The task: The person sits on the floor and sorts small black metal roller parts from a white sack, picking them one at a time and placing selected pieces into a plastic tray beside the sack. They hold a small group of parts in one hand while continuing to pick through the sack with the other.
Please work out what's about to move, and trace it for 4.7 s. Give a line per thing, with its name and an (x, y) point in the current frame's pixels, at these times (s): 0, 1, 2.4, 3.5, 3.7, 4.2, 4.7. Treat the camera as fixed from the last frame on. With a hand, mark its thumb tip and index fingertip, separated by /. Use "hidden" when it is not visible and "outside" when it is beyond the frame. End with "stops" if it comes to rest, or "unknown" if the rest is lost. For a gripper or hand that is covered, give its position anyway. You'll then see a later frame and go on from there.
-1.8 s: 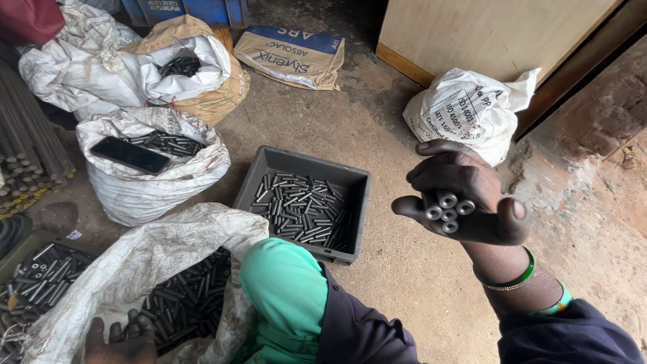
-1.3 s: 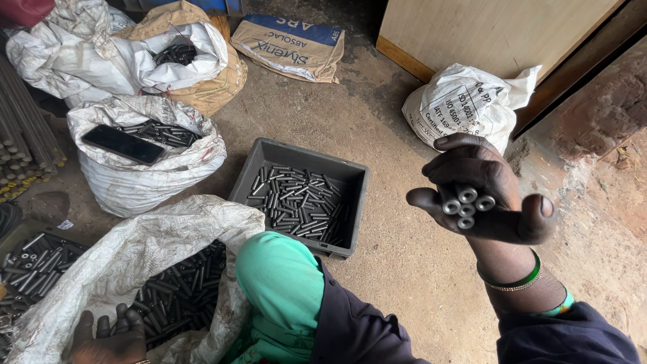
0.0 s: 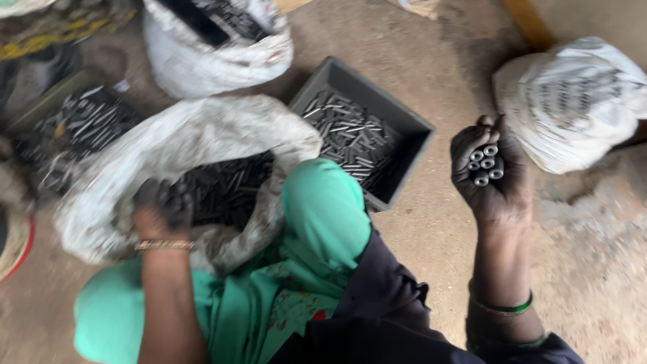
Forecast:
bunch of small metal rollers: (484, 165) (306, 73) (310, 71) (299, 77) (295, 78) (300, 80) (298, 85)
left hand: (154, 179)/(155, 184) (221, 172)/(206, 175) (280, 178)/(254, 178) (264, 178)/(230, 180) (267, 180)/(231, 179) (267, 183)/(236, 174) (255, 185)/(234, 178)
right hand: (507, 121)/(497, 123) (300, 42)/(300, 41) (317, 46)/(312, 61) (305, 45)/(299, 66) (301, 48)/(295, 67) (304, 55)/(297, 67) (298, 59)/(294, 71)

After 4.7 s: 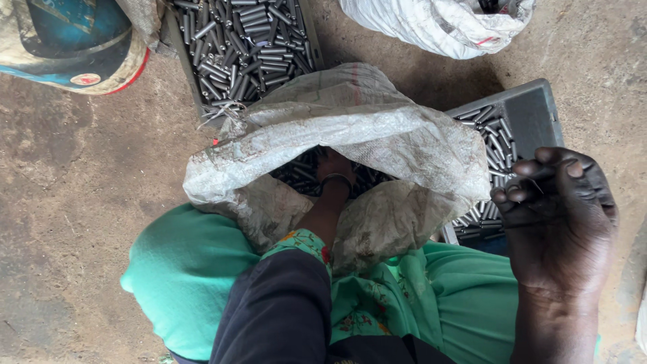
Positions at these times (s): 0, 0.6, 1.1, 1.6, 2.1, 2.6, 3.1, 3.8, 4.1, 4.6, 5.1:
bunch of small metal rollers: (541, 192) (472, 199) (346, 185) (346, 186) (356, 183) (367, 209) (357, 185) (355, 188) (361, 191) (373, 199) (362, 231)
left hand: (353, 170)/(337, 146) (342, 139)/(337, 130) (337, 151)/(332, 139) (318, 139)/(317, 138) (344, 160)/(347, 169) (370, 237)/(389, 202) (330, 157)/(334, 159) (349, 176)/(341, 147) (381, 192)/(364, 154) (309, 152)/(343, 156) (270, 167)/(333, 141)
right hand: (577, 168)/(552, 171) (471, 169)/(466, 163) (337, 206)/(341, 186) (367, 206)/(361, 188) (373, 183)/(369, 175) (392, 173)/(364, 174) (369, 181)/(369, 167) (380, 166)/(358, 166) (380, 164)/(358, 165) (356, 203)/(372, 173) (314, 231)/(400, 191)

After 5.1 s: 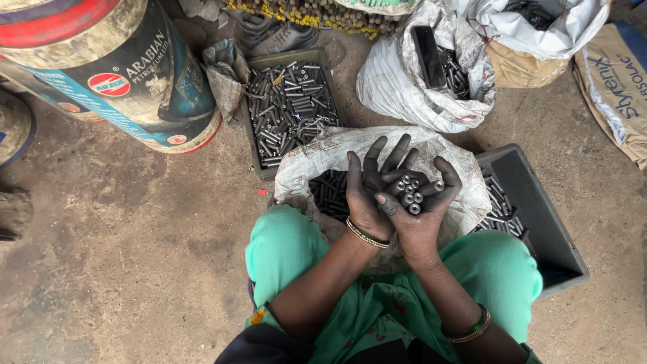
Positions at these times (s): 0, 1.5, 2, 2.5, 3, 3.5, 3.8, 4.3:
bunch of small metal rollers: (411, 193) outside outside outside outside outside outside outside
left hand: (347, 155)/(386, 141) (361, 154)/(370, 150) (340, 155)/(344, 158) (332, 157)/(332, 159) stops
right hand: (376, 197)/(435, 161) (631, 272)/outside outside outside outside outside outside outside

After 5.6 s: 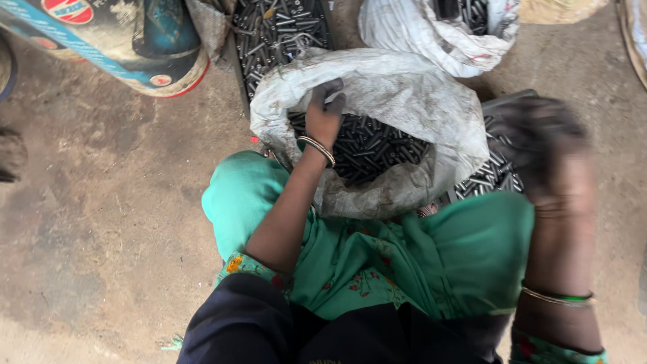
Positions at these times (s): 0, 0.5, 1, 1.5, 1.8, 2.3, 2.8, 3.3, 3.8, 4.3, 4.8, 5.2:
large white woven sack of black rollers: (369, 133) (359, 111) (355, 124) stops
left hand: (342, 93)/(338, 80) (327, 58)/(321, 52) (367, 126)/(348, 111) (427, 103)/(412, 78) (427, 106)/(412, 80) (404, 152)/(392, 125) (370, 140)/(344, 121) (391, 159)/(352, 137) (391, 165)/(355, 141) (376, 160)/(363, 145) (370, 152)/(365, 145) (363, 123)/(360, 119)
right hand: (536, 117)/(530, 106) (413, 115)/(418, 90) (381, 171)/(378, 159) (394, 170)/(392, 142) (425, 132)/(430, 104) (463, 113)/(463, 99) (498, 107)/(494, 103) (498, 109)/(492, 108) (500, 108)/(494, 107) (494, 118)/(487, 110) (480, 113)/(476, 108) (453, 103)/(446, 102)

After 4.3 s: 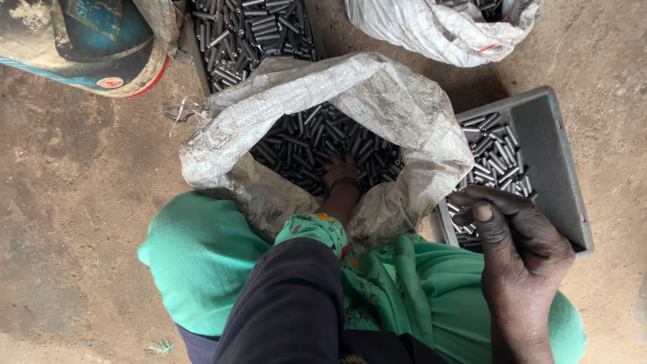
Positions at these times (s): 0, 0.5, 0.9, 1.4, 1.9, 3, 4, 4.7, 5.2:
bunch of small metal rollers: hidden hidden (327, 153) (310, 150) (330, 185) (340, 183) (349, 168) (355, 187) (366, 201)
left hand: (359, 173)/(346, 154) (352, 167)/(347, 157) (338, 145)/(337, 136) (321, 143)/(326, 134) (349, 197)/(350, 168) (360, 175)/(362, 152) (356, 155)/(348, 139) (361, 160)/(353, 179) (288, 138)/(352, 129)
right hand: (480, 206)/(473, 189) (464, 194)/(460, 181) (431, 174)/(424, 166) (359, 179)/(368, 148) (327, 228)/(329, 141) (340, 228)/(330, 145) (367, 165)/(347, 143) (358, 161)/(342, 158) (320, 208)/(373, 170)

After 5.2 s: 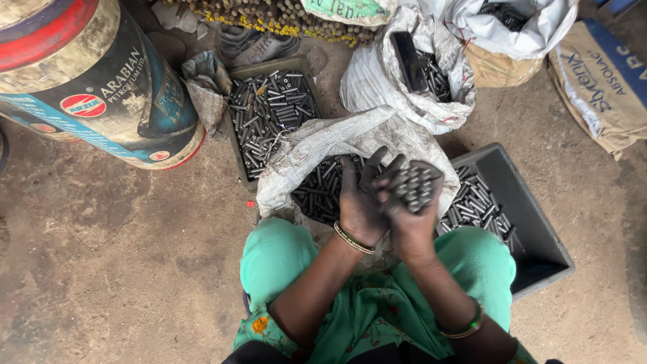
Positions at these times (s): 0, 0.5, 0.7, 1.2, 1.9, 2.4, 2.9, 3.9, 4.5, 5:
bunch of small metal rollers: (412, 187) (394, 203) (393, 205) (398, 209) (640, 289) outside outside outside outside outside
left hand: (340, 163)/(385, 155) (328, 164)/(374, 145) (329, 167)/(375, 150) (340, 168)/(387, 152) (339, 156)/(362, 151) (328, 167)/(330, 169) (322, 173)/(321, 173) (320, 170)/(319, 165) stops
right hand: (380, 197)/(414, 166) (366, 201)/(413, 175) (364, 205)/(417, 179) (374, 207)/(419, 184) (582, 246)/outside outside outside outside outside outside

